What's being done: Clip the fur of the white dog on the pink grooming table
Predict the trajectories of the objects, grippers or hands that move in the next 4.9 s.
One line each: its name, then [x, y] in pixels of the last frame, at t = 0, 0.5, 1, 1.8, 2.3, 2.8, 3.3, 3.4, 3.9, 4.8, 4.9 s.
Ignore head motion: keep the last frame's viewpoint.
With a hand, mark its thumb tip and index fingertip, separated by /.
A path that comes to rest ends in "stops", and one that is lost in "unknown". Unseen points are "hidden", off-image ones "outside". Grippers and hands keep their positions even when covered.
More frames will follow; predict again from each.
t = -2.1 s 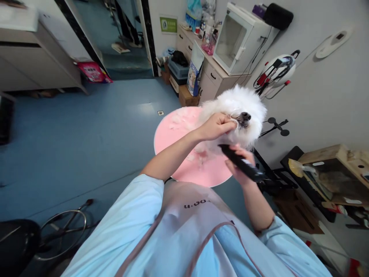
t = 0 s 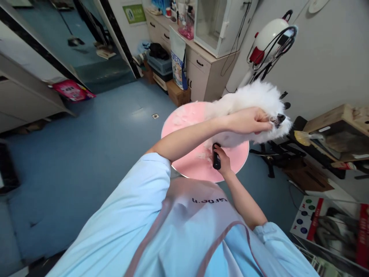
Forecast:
black electric hair clipper: [216, 156] [250, 154] [240, 143] [247, 155] [228, 150] [253, 162] [260, 153] [243, 148] [259, 156] [258, 158] [234, 154]
fluffy white dog: [243, 114] [242, 112] [242, 112] [240, 111] [237, 112] [239, 113] [238, 111] [236, 111] [237, 116] [244, 111] [246, 112]
left hand: [270, 127]/[256, 132] [278, 134]/[270, 137] [283, 137]/[276, 139] [277, 137]/[266, 137] [274, 135]/[262, 138] [274, 138]/[263, 139] [270, 131]/[262, 133] [270, 132]/[263, 133] [272, 136]/[267, 137] [255, 124]/[238, 130] [252, 121]/[234, 130]
right hand: [212, 157]/[216, 151] [227, 147]/[238, 140] [222, 140]/[230, 135] [226, 152]/[234, 147] [221, 154]/[225, 147] [233, 156]/[247, 150] [237, 151]/[250, 143] [232, 150]/[242, 140] [234, 145]/[246, 139] [233, 155]/[244, 149] [226, 156]/[231, 150]

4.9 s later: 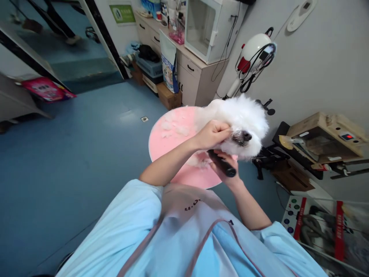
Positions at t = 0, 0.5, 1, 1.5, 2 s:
black electric hair clipper: [221, 163] [231, 158] [232, 157] [244, 141] [237, 120]
fluffy white dog: [231, 123] [233, 128] [229, 130] [208, 129] [204, 127]
left hand: [236, 133]/[219, 140] [222, 119]/[211, 138] [209, 121]/[207, 141] [201, 143]/[191, 139] [191, 128]/[193, 128]
right hand: [213, 165]/[218, 158] [227, 161]/[228, 153] [227, 159]/[227, 154] [238, 145]/[237, 139] [229, 133]/[227, 130]

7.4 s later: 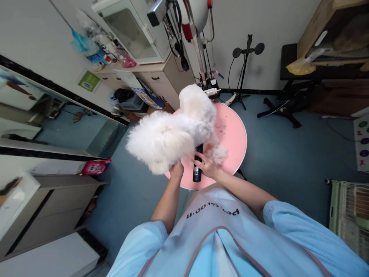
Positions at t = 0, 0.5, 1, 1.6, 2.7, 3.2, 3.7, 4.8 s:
black electric hair clipper: [198, 162] [222, 146] [227, 117] [192, 109] [214, 125] [212, 132] [216, 136] [216, 127]
fluffy white dog: [180, 131] [181, 131] [181, 132] [178, 131] [181, 129] [180, 129] [179, 133] [178, 139]
right hand: [198, 163]/[192, 162] [213, 149]/[213, 143] [218, 126]/[218, 118] [189, 120]/[191, 116] [213, 128]/[209, 126] [211, 134]/[206, 134] [212, 135]/[207, 137] [217, 126]/[212, 130]

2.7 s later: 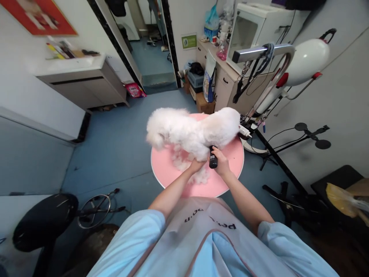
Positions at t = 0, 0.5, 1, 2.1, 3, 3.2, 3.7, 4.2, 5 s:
black electric hair clipper: [213, 157] [207, 159] [205, 166] [213, 160] [225, 156] [227, 159] [238, 139] [236, 136] [240, 150]
fluffy white dog: [195, 132] [193, 132] [189, 134] [185, 136] [187, 136] [187, 135] [188, 136] stops
left hand: [206, 161]/[205, 154] [186, 172]/[184, 172] [180, 175]/[179, 176] [178, 177]/[176, 173] [180, 177]/[177, 172] [181, 177]/[178, 172] [183, 177]/[180, 173] [182, 181]/[180, 175] [183, 188]/[180, 187]
right hand: [210, 158]/[210, 154] [205, 160]/[202, 156] [203, 162]/[199, 160] [214, 160]/[208, 159] [223, 155]/[218, 155] [225, 156]/[221, 156] [232, 146]/[233, 137] [231, 137]/[232, 134] [236, 147]/[234, 146]

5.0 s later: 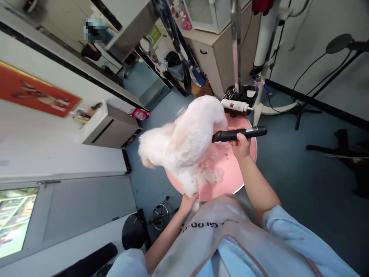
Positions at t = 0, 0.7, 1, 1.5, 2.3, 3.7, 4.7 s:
black electric hair clipper: [239, 135] [214, 168] [204, 180] [197, 181] [201, 177] [215, 164] [186, 165]
left hand: [198, 193]/[197, 192] [191, 199]/[190, 196] [189, 198]/[187, 200] [185, 203]/[182, 208] [187, 206]/[186, 214] [209, 197]/[207, 193] [201, 197]/[201, 193]
right hand: [232, 135]/[231, 133] [208, 166]/[212, 161] [197, 179]/[203, 174] [194, 180]/[191, 178] [201, 179]/[197, 179] [207, 171]/[207, 161] [181, 168]/[189, 169]

